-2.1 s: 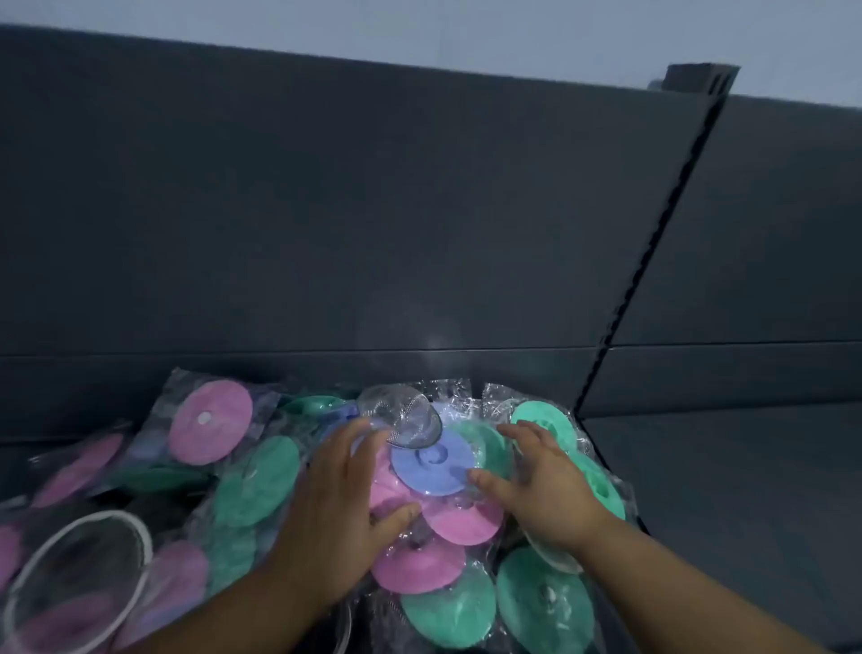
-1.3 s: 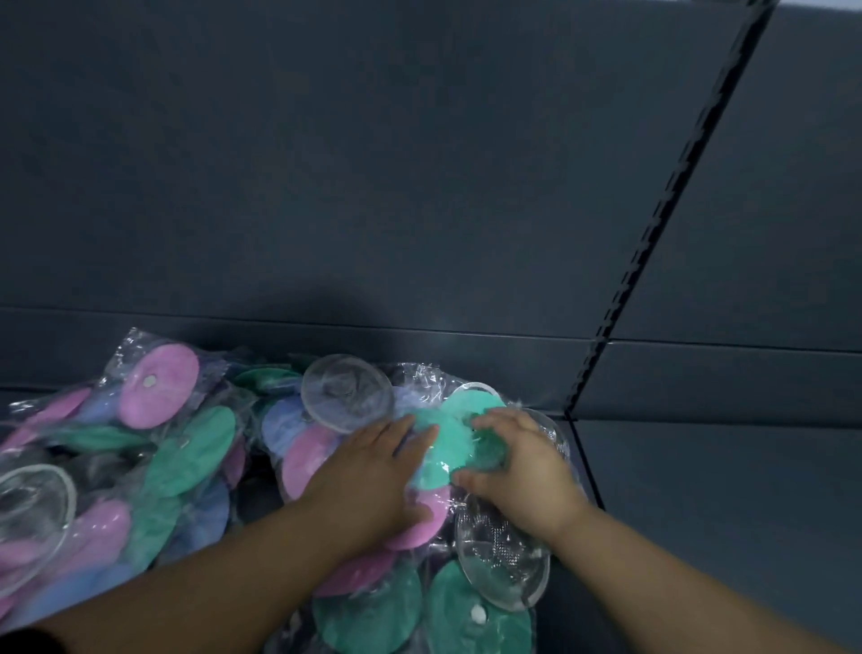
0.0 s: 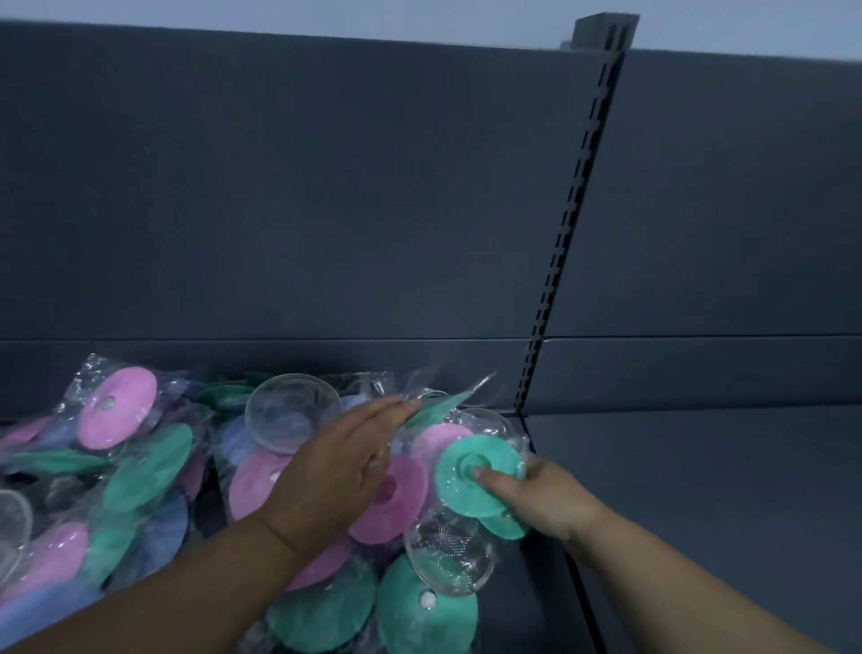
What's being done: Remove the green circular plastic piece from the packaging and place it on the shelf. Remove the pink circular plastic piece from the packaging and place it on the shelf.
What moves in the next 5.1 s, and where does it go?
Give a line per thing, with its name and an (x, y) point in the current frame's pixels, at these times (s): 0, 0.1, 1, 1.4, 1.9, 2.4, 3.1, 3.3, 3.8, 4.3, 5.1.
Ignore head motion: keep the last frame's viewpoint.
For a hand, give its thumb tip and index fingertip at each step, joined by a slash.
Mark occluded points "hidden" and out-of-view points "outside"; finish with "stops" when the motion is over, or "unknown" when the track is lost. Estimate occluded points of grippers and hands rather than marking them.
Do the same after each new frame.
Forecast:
bagged green discs: (480, 479) (470, 485) (634, 584) outside outside outside outside outside stops
bagged green and blue discs: (438, 409) (440, 422) (497, 453) outside outside outside outside outside outside stops
left hand: (382, 442)/(412, 395) (388, 450)/(418, 404) (460, 460)/(480, 419) outside outside outside outside outside outside outside outside
right hand: (468, 475)/(482, 483) (457, 488)/(477, 477) (643, 581)/(659, 571) outside outside outside outside outside outside outside (370, 525)/(347, 481)

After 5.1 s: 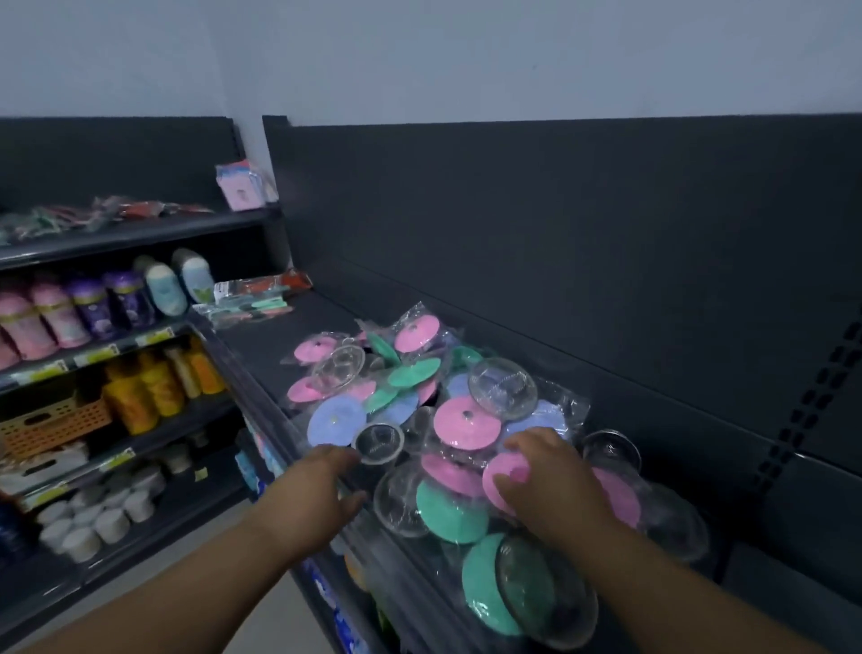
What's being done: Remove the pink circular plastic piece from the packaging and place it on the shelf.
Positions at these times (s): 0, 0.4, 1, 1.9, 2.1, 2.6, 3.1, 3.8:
bagged pink discs: (466, 422) (466, 422) (460, 407) (515, 467) (514, 454) (553, 468) outside hidden
bagged green and pink discs: (414, 372) (417, 366) (426, 364) (459, 467) (467, 461) (487, 422) outside hidden
left hand: (370, 487)/(365, 447) (419, 403)/(417, 367) (403, 367)/(429, 344) (436, 484)/(483, 434) (434, 490)/(474, 447) (454, 425)/(486, 415) (614, 634)/(683, 617) unknown
right hand: (499, 472)/(502, 437) (466, 440)/(488, 402) (451, 415)/(459, 385) (527, 496)/(522, 434) (520, 470)/(514, 435) (556, 516)/(568, 473) outside unknown

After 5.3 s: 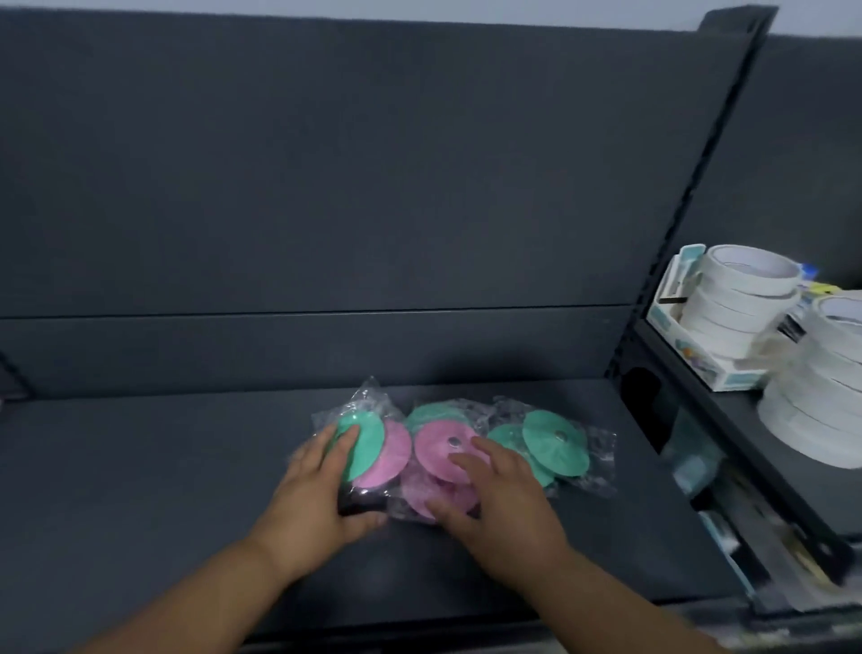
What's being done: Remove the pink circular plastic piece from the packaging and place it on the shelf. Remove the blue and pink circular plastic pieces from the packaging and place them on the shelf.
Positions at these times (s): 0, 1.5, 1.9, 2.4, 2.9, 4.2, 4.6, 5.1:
left hand: (387, 512)/(357, 417) outside outside outside outside outside outside outside
right hand: (427, 507)/(442, 455) outside outside outside outside outside outside outside

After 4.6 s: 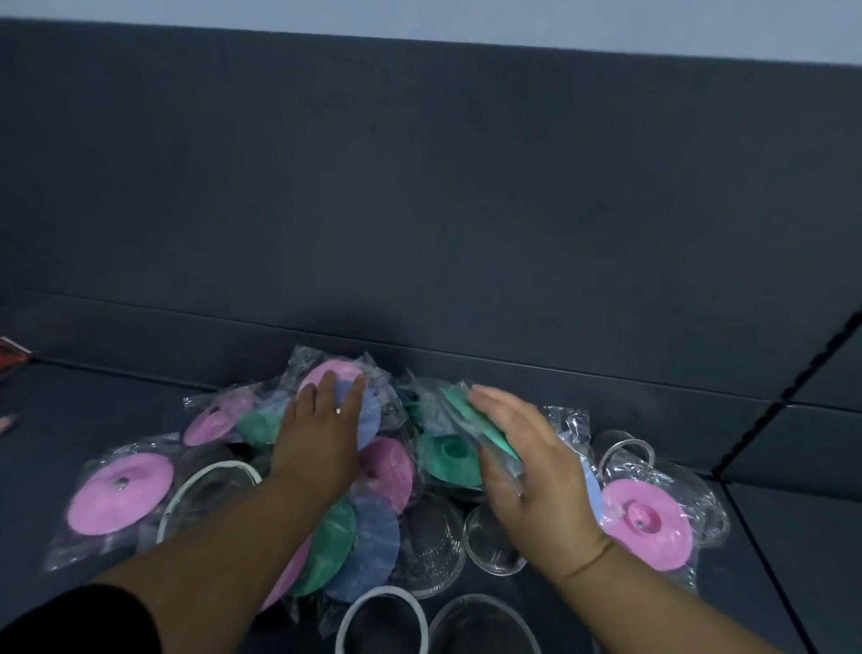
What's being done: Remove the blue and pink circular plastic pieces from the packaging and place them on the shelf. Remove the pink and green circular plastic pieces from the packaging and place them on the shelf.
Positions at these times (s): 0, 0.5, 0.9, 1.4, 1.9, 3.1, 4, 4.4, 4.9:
bagged blue and pink discs: (350, 402) (349, 374) (363, 354) (694, 615) hidden outside outside stops
bagged green and blue discs: (478, 421) (458, 409) (462, 447) outside hidden hidden outside outside hidden
left hand: (354, 439)/(355, 365) (325, 415)/(338, 354) (345, 366)/(341, 302) (674, 638)/(670, 525) unknown
right hand: (480, 436)/(469, 390) (471, 437)/(458, 384) (491, 453)/(492, 395) outside unknown

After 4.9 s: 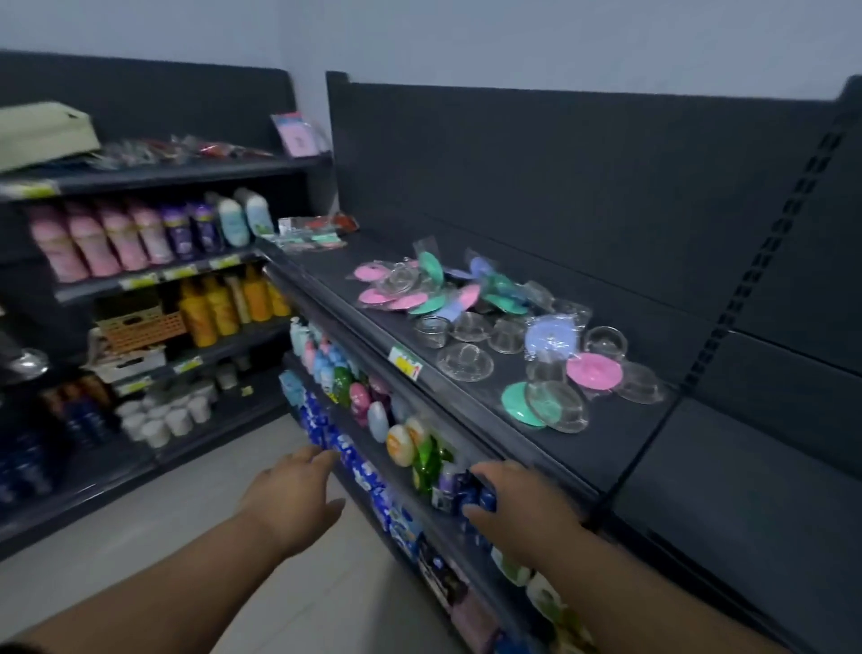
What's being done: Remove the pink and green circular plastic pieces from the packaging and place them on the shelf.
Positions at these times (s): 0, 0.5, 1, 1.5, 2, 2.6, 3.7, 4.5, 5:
bagged pink and green discs: (376, 295) (376, 295) (380, 294) (374, 272) (397, 228) (427, 240) (444, 227) (629, 618) outside
bagged pink and green discs: (418, 302) (418, 302) (408, 299) (398, 280) (440, 253) (456, 268) (469, 259) outside outside
left hand: (350, 490)/(344, 439) (361, 338)/(356, 311) (391, 298)/(384, 276) (380, 275)/(389, 258) (393, 230)/(404, 234) (426, 245)/(440, 238) (438, 232)/(450, 222) (605, 624)/(644, 603) outside
right hand: (470, 501)/(472, 482) (426, 329)/(433, 312) (401, 310)/(416, 284) (410, 276)/(403, 267) (453, 245)/(451, 243) (466, 263)/(471, 263) (477, 256)/(493, 248) outside unknown

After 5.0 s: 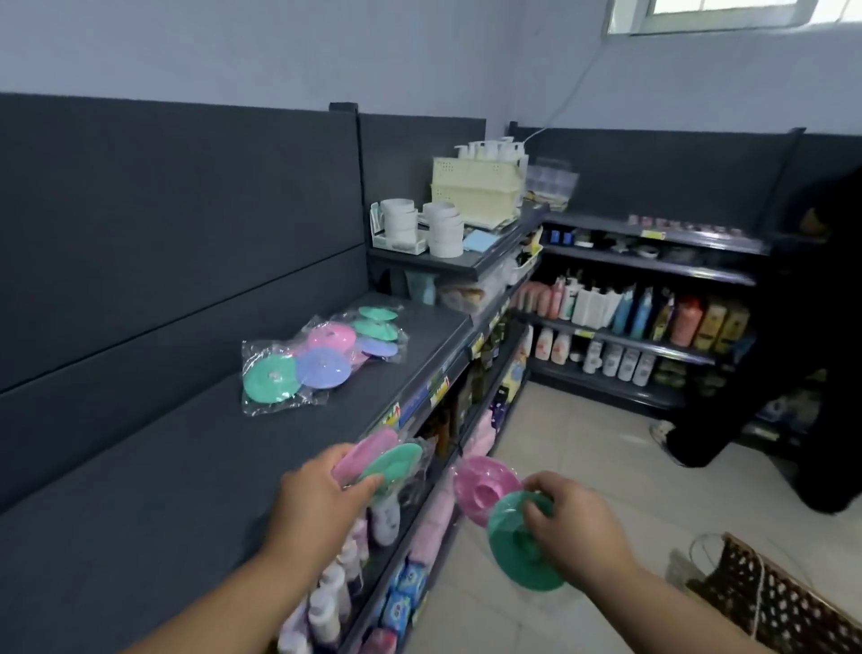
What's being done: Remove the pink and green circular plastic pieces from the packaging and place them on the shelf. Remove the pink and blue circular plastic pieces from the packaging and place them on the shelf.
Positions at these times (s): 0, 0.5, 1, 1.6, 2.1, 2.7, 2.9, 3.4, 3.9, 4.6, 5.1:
bagged pink and green discs: (380, 461) (314, 305) (315, 352) (305, 360) hidden hidden hidden hidden hidden hidden hidden
bagged pink and green discs: (508, 516) (404, 305) (345, 325) (353, 323) hidden hidden hidden hidden hidden hidden hidden
left hand: (382, 476)/(366, 449) (319, 316)/(315, 300) (347, 374)/(307, 364) (261, 449)/(203, 448) unknown
right hand: (526, 502)/(514, 489) (418, 301)/(414, 295) (361, 375)/(337, 335) (302, 390)/(277, 383) outside unknown

